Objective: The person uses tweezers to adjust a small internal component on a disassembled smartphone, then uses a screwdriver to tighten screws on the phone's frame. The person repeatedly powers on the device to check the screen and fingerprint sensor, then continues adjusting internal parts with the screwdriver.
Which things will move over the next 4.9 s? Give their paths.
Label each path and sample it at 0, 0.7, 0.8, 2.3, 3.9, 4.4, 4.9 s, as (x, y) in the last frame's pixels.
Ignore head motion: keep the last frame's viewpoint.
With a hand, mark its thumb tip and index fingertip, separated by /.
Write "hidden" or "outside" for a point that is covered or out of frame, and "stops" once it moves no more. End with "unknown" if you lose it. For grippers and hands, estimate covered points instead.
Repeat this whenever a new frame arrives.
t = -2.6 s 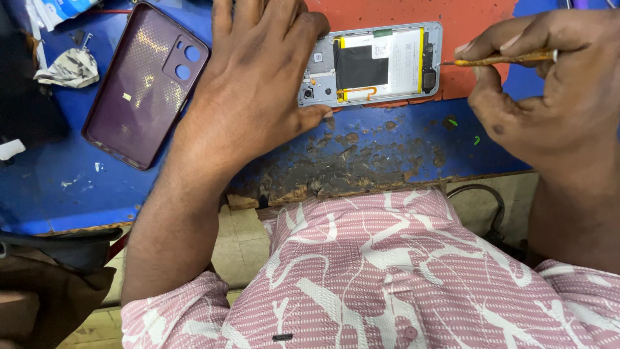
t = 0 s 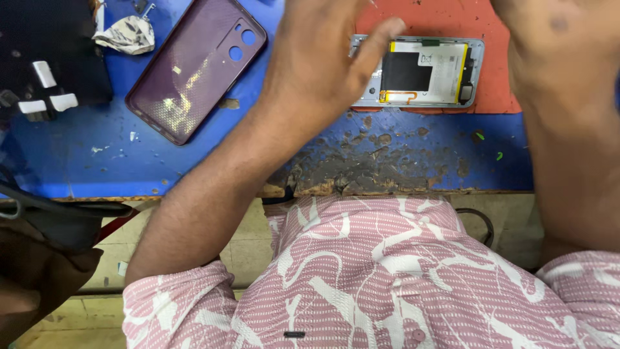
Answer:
gold precision screwdriver: hidden (510, 29) (504, 38) (534, 33) hidden hidden outside
left hand: (394, 27)/outside (409, 55)/(398, 40) (408, 54)/(396, 42) (395, 112)/(410, 26) (385, 24)/outside (379, 14)/(367, 1) (398, 30)/outside
right hand: outside (475, 47)/(514, 23) (472, 54)/(520, 27) (525, 36)/(534, 18) unknown

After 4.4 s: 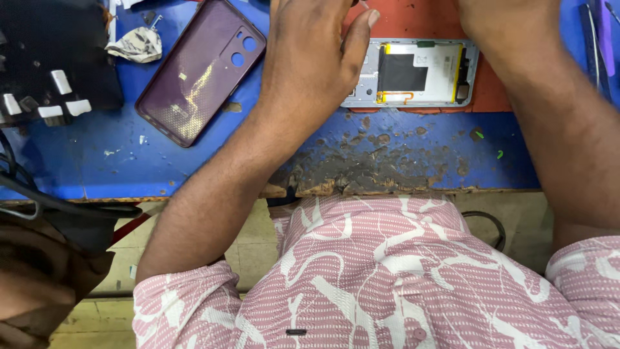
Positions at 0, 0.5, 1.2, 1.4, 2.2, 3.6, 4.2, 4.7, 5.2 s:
gold precision screwdriver: hidden outside (513, 21) (508, 21) (535, 94) (480, 100) (501, 101) hidden hidden
left hand: (371, 16)/(359, 5) (388, 32)/(380, 2) (397, 46)/(387, 36) (397, 47)/(387, 37) (397, 119)/(416, 23) (388, 112)/(404, 31) (394, 97)/(398, 26) (345, 10)/(347, 8) (381, 15)/(356, 10)

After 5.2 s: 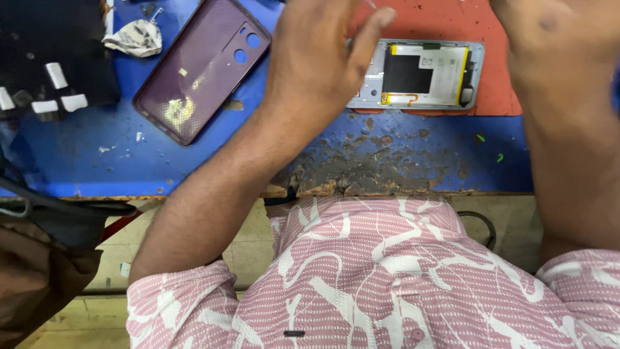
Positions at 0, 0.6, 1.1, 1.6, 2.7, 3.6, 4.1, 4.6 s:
gold precision screwdriver: hidden (532, 20) (527, 31) (513, 23) (386, 74) (400, 31) (406, 53) (401, 58)
left hand: (387, 16)/(362, 10) (416, 46)/(394, 40) (414, 45)/(397, 37) (408, 61)/(395, 35) (308, 15)/(301, 45) (316, 1)/(321, 41) (312, 6)/(302, 47) (310, 2)/(304, 45)
right hand: outside (507, 39)/(509, 31) (496, 44)/(504, 35) (489, 45)/(496, 31) (374, 65)/(397, 69) (389, 38)/(407, 36) (398, 50)/(421, 43) (386, 59)/(406, 49)

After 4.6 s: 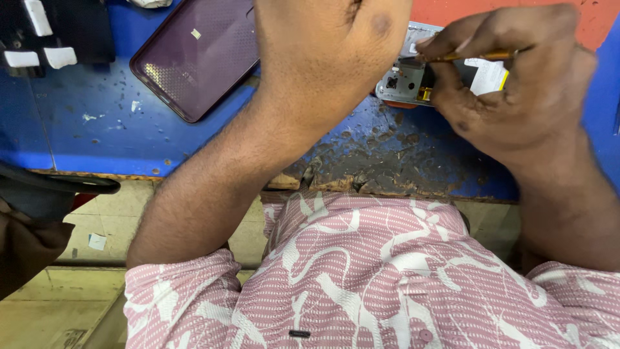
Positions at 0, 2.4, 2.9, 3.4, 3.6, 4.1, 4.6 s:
gold precision screwdriver: (463, 56) hidden hidden hidden outside (608, 56) (590, 72)
left hand: outside/(363, 24) outside/(366, 12) outside/(372, 6) outside (466, 18)/outside (480, 53)/(467, 38) (472, 60)/(459, 45)

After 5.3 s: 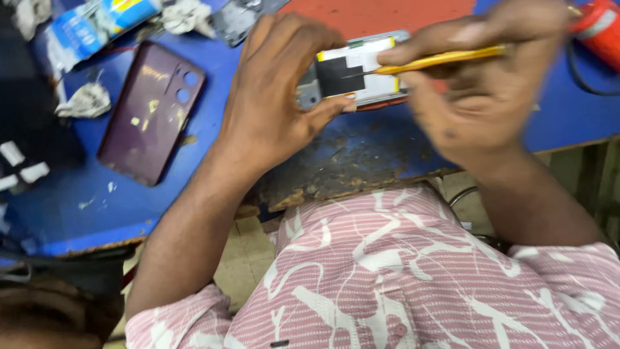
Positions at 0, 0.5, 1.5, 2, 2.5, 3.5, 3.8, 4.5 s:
gold precision screwdriver: (431, 62) (496, 63) (465, 44) (419, 46) (385, 48) (475, 17) outside outside
left hand: (346, 98)/(331, 46) (285, 49)/(288, 28) (287, 47)/(300, 32) (477, 171)/(488, 150) (499, 178)/(512, 152) outside outside (28, 212)/(18, 215)
right hand: (414, 67)/(454, 40) (478, 60)/(517, 48) (434, 40)/(452, 39) unknown

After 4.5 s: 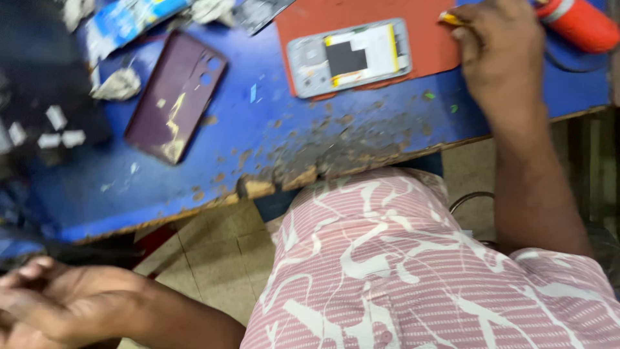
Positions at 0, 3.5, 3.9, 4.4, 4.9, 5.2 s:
opened light-blue smartphone: (349, 58) (320, 89) (219, 76) (245, 115) stops
gold precision screwdriver: (455, 20) (424, 59) stops
small metal tweezers: hidden hidden (404, 36) (339, 97) (332, 100) (324, 108)
left hand: (7, 290)/outside (289, 114)/(291, 72) (261, 97)/(244, 67) (286, 134)/(276, 114) stops

